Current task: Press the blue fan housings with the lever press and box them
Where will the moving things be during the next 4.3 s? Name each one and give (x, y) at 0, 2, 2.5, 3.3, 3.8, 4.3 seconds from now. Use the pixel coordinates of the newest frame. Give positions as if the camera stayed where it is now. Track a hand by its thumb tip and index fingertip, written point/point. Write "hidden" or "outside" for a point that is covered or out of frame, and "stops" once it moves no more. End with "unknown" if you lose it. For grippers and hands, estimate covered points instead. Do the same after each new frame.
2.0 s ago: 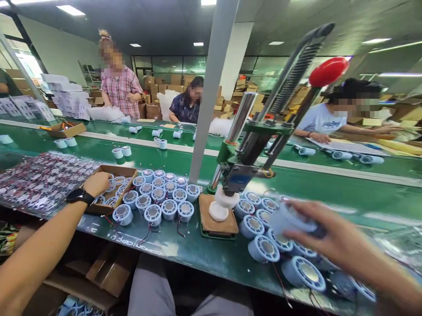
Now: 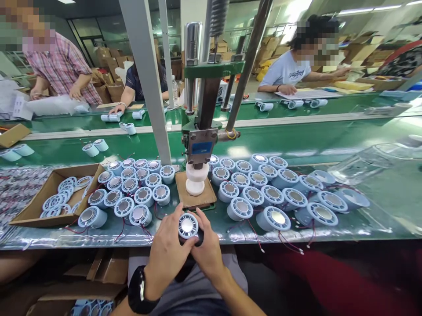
press lever with red knob: (247, 61) (266, 63) (248, 50) stops
blue fan housing: (189, 228) (196, 182) (166, 221) (159, 217) stops
blue fan housing: hidden hidden hidden (131, 236) (214, 230) (210, 230)
blue plastic ring cover: (188, 225) hidden (168, 216) (162, 215) (159, 214) (159, 214)
left hand: (188, 233)/(181, 202) (202, 188)/(181, 164) (167, 236)/(172, 217) (52, 200)/(48, 202) (178, 245)/(190, 242) (185, 236)/(182, 218)

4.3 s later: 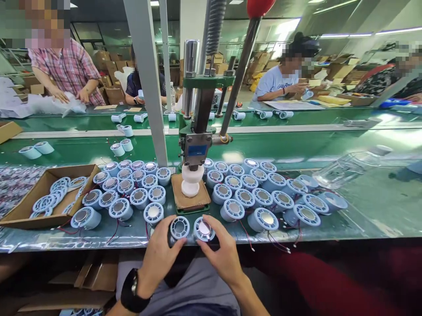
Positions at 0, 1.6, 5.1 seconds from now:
press lever with red knob: (241, 66) (230, 78) (239, 68)
blue fan housing: (204, 229) (171, 180) (157, 211)
blue plastic ring cover: (179, 227) (171, 179) (157, 209)
left hand: (180, 235)/(177, 218) (180, 187)/(174, 173) (188, 236)/(190, 213)
right hand: (199, 235)/(200, 217) outside (231, 144)/(227, 137)

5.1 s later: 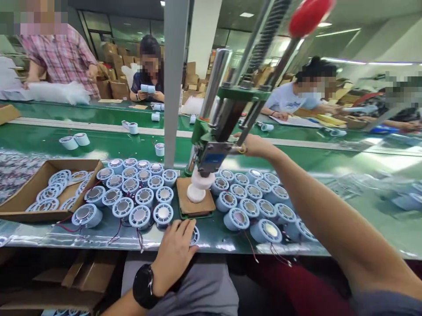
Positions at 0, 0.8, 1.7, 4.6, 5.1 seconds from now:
blue fan housing: hidden (211, 237) (191, 235) (181, 243) (160, 226)
blue plastic ring cover: (193, 234) (180, 237) (191, 232) (181, 242) (160, 225)
left hand: (192, 242)/(196, 219) (185, 243)/(174, 219) (192, 241)/(187, 211) (177, 254)/(187, 231) (146, 236)/(159, 213)
right hand: (243, 154)/(240, 147) (215, 249)/(211, 225) (192, 241)/(198, 218) unknown

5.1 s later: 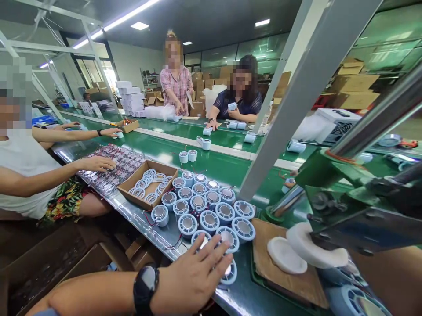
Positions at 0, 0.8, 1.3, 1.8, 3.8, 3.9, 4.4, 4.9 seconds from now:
blue fan housing: (226, 270) (221, 264) stops
blue fan housing: hidden outside outside outside (301, 254) (306, 255) (299, 271) outside
blue plastic ring cover: (226, 269) (223, 261) (223, 261) (223, 261) hidden hidden hidden hidden
blue plastic ring cover: hidden (174, 176) outside outside hidden hidden (309, 276) outside
left hand: (209, 273)/(230, 255) (173, 178)/(170, 176) outside outside/(306, 300) (323, 279)/(311, 232) (328, 282)/(313, 234) (312, 301)/(299, 253) outside/(261, 300)

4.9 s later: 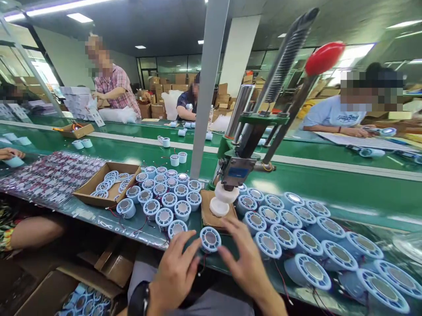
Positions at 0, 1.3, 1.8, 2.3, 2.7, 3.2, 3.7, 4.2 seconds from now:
blue fan housing: (177, 230) (180, 237) (187, 248) (262, 274) outside hidden hidden hidden
blue fan housing: (210, 239) (196, 227) (197, 226) hidden hidden hidden hidden hidden
blue plastic ring cover: (210, 237) (197, 226) (197, 225) hidden hidden hidden hidden hidden
blue fan housing: hidden hidden hidden (194, 198) (197, 198) (196, 206) (194, 211) (180, 237)
left hand: (192, 248)/(200, 232) (181, 239)/(180, 219) (180, 234)/(183, 217) (194, 212)/(202, 200) (197, 213)/(203, 201) (191, 219)/(202, 211) (188, 219)/(195, 210) (168, 223)/(180, 212)
right hand: (222, 237)/(220, 216) (190, 263)/(186, 222) (188, 261)/(185, 231) (255, 280)/(265, 251) (402, 219)/outside unknown

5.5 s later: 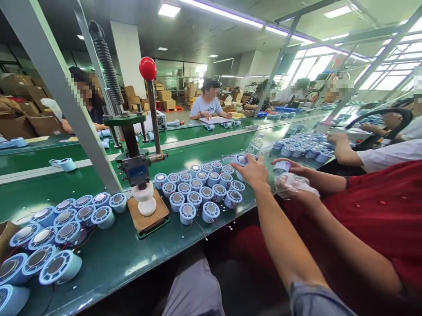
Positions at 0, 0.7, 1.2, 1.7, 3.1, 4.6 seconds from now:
blue plastic ring cover: hidden (53, 290) (81, 275) (69, 299) (95, 257) (98, 256)
blue fan housing: hidden (46, 277) (46, 277) (78, 267) (197, 195) hidden

